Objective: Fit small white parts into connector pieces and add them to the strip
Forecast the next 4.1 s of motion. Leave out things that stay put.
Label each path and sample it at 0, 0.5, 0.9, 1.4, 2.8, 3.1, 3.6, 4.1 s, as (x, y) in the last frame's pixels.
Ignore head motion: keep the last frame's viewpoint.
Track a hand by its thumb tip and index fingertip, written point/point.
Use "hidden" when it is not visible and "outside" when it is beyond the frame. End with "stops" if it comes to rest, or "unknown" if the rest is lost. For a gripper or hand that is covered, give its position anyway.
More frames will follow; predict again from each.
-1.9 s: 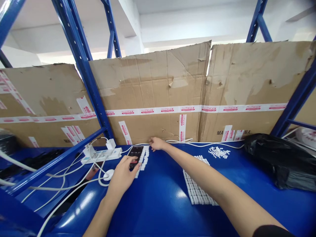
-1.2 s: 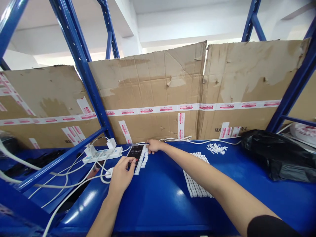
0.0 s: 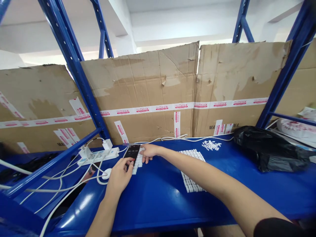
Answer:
strip of white connectors: (139, 160) (138, 160) (138, 159) (138, 158) (146, 157) stops
small white connector piece: hidden hidden hidden hidden (174, 151) (175, 153) (185, 149) (188, 150)
left hand: (132, 162)/(134, 161) (129, 164)/(131, 164) (129, 163)/(131, 162) (128, 163)/(127, 157) (167, 155)/(173, 150) (173, 155)/(178, 151) (188, 151)/(186, 147) (189, 150)/(188, 148)
right hand: (140, 154)/(138, 154) (139, 155)/(137, 155) (141, 151)/(140, 152) (143, 145)/(143, 147) (201, 140)/(197, 139) (198, 144)/(194, 142) (192, 152)/(186, 149) (191, 153)/(186, 151)

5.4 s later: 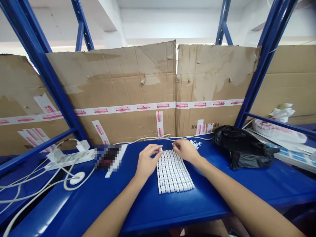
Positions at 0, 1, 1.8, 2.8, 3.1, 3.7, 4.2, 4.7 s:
small white connector piece: (160, 150) (147, 153) hidden hidden hidden hidden (147, 154) (145, 152)
small white connector piece: hidden hidden (164, 150) (163, 152) (164, 153) (149, 157) (149, 158) hidden
left hand: (163, 152)/(164, 147) (154, 148)/(156, 149) (163, 151)/(163, 149) (164, 154)/(166, 151) (166, 154)/(167, 152) (150, 158)/(151, 157) (150, 158)/(151, 151) (146, 154)/(147, 147)
right hand: (176, 146)/(175, 150) (178, 148)/(177, 147) (167, 152)/(161, 148) (166, 151)/(164, 154) (166, 152)/(166, 155) (188, 141)/(189, 145) (181, 145)/(181, 148) (177, 150)/(171, 151)

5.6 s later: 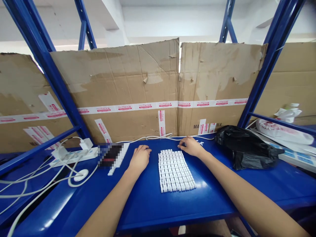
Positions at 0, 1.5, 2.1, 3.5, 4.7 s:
left hand: (148, 153)/(152, 152) (107, 178)/(107, 169) (109, 177)/(110, 168) (109, 178)/(111, 170) (109, 175)/(110, 168)
right hand: (179, 146)/(180, 147) (117, 177)/(119, 172) (116, 178)/(118, 174) (114, 183)/(115, 172) (116, 176)/(116, 169)

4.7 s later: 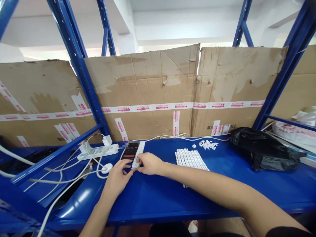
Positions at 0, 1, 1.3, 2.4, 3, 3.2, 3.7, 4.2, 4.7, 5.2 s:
left hand: (133, 168)/(133, 162) (134, 168)/(131, 162) (134, 168)/(131, 162) (135, 167)/(131, 161) (135, 168)/(131, 162) (134, 168)/(131, 162) (164, 150)/(167, 148) (172, 149)/(182, 145) (188, 143)/(188, 142) (184, 142)/(183, 142)
right hand: (138, 170)/(138, 163) (139, 171)/(139, 163) (139, 171)/(138, 163) (139, 171)/(139, 163) (140, 170)/(138, 165) (140, 170)/(139, 164) (191, 136)/(188, 137) (197, 144)/(191, 142) (191, 147)/(188, 146) (195, 140)/(190, 139)

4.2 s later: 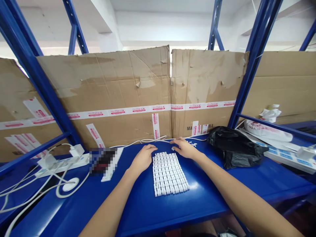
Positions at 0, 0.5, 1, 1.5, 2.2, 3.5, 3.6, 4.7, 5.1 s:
small white connector piece: hidden (161, 150) (160, 150) (157, 149) (162, 153) (142, 152) stops
left hand: (149, 155)/(159, 150) (161, 148)/(163, 147) (158, 148)/(158, 147) (160, 151)/(158, 147) (162, 155)/(165, 152) (140, 150)/(145, 148) (140, 149)/(145, 147) (160, 149)/(161, 148) (161, 151)/(161, 149)
right hand: (174, 147)/(169, 145) (165, 152)/(162, 151) (170, 144)/(166, 143) (180, 144)/(177, 144) (166, 153)/(165, 157) (170, 150)/(166, 151) (172, 148)/(168, 149) (165, 150)/(162, 149) (177, 142)/(175, 142)

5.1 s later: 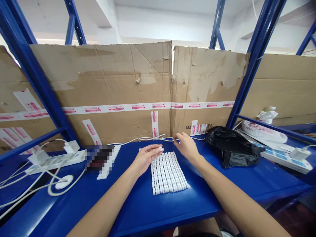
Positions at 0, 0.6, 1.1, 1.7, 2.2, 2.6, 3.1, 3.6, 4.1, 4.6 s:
small white connector piece: (161, 149) (161, 149) (156, 143) (141, 150) stops
left hand: (160, 149)/(160, 146) (161, 151)/(161, 143) (156, 147)/(156, 141) (140, 153)/(137, 149) (140, 152)/(139, 146) (141, 144)/(141, 142) (153, 145)/(153, 144) (161, 149)/(161, 146) (161, 150)/(160, 149) (162, 153)/(162, 147)
right hand: (176, 140)/(174, 140) (164, 149)/(163, 154) (176, 145)/(176, 147) (179, 142)/(181, 145) (175, 144)/(174, 147) (169, 149)/(163, 150) (166, 145)/(165, 142) (162, 148)/(160, 145) (168, 145)/(165, 145) (168, 145)/(166, 148)

